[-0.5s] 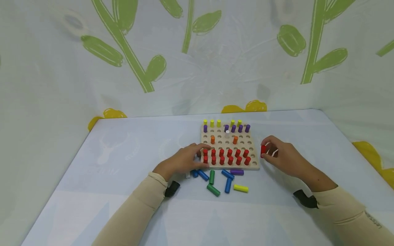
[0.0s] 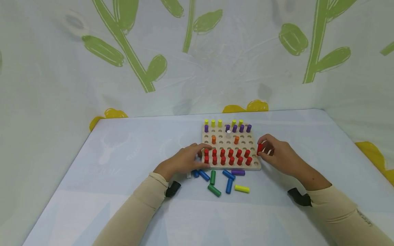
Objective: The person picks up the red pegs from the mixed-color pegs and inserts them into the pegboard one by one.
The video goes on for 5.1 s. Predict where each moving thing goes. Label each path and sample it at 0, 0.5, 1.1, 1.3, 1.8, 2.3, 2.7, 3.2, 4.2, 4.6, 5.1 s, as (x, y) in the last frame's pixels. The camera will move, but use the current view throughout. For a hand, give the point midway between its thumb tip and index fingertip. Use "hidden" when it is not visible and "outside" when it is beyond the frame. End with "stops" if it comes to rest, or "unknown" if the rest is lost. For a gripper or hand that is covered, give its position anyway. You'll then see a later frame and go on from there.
right hand: (258, 150) (258, 151) (256, 154) (256, 154) (255, 154) (255, 154) (258, 150) (263, 146) (271, 145) stops

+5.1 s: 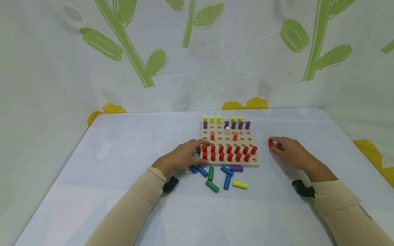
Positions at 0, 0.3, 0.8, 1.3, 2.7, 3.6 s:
red wooden peg: (271, 143) (270, 146) (271, 147) (268, 147) (259, 153) hidden
right hand: (269, 145) (268, 148) (268, 150) (263, 150) (256, 156) unknown

